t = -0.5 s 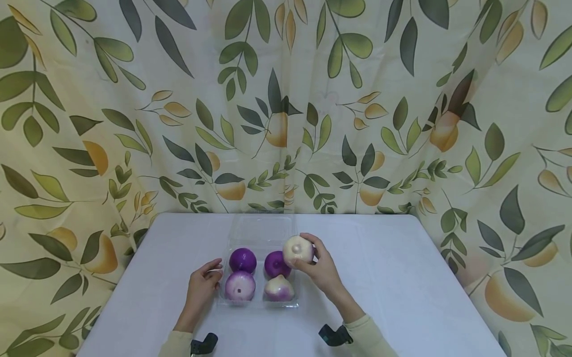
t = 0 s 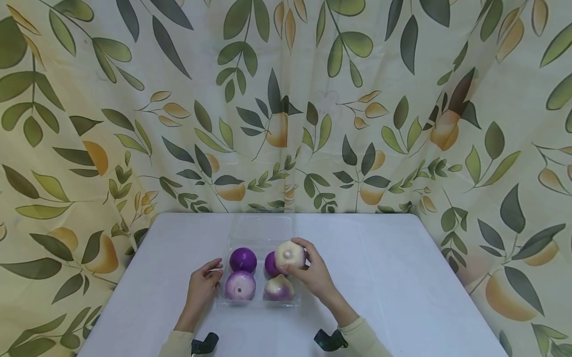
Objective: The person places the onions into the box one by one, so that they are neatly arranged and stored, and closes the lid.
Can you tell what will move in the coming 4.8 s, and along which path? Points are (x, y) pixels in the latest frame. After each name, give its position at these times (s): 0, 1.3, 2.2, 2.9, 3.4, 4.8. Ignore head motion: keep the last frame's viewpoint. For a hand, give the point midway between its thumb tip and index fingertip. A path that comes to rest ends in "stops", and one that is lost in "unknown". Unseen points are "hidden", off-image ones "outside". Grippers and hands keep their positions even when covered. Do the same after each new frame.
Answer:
cream and purple onion: (289, 257) (270, 260) (262, 264) stops
right hand: (298, 252) (276, 257) (269, 262) (267, 265) (267, 265) (297, 241)

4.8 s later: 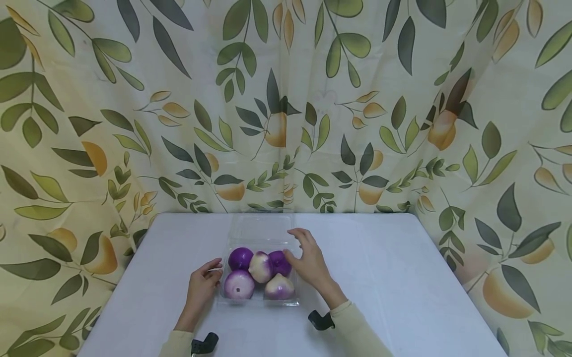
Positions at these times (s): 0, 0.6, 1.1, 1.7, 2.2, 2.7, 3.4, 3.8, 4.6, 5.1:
left hand: (232, 265) (232, 265) (232, 265) (233, 265) (232, 265) (232, 265) (232, 265) (232, 266) (231, 263) (224, 233)
right hand: (296, 241) (303, 229) stops

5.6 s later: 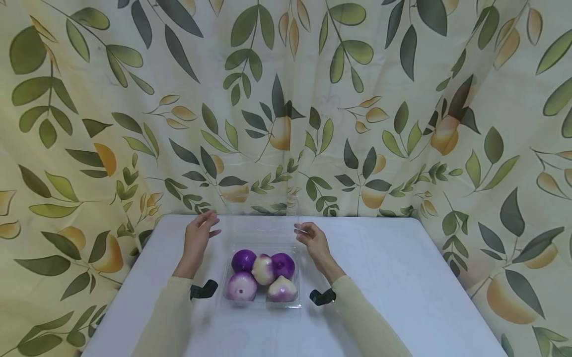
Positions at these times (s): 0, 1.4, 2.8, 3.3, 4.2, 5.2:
clear plastic box with hinged lid: (263, 255) (263, 258) (261, 264) stops
left hand: (225, 212) (233, 209) (229, 236) (229, 250) (233, 270) (233, 276)
right hand: (308, 233) (310, 236) (314, 240) (315, 256) (313, 277) (313, 278)

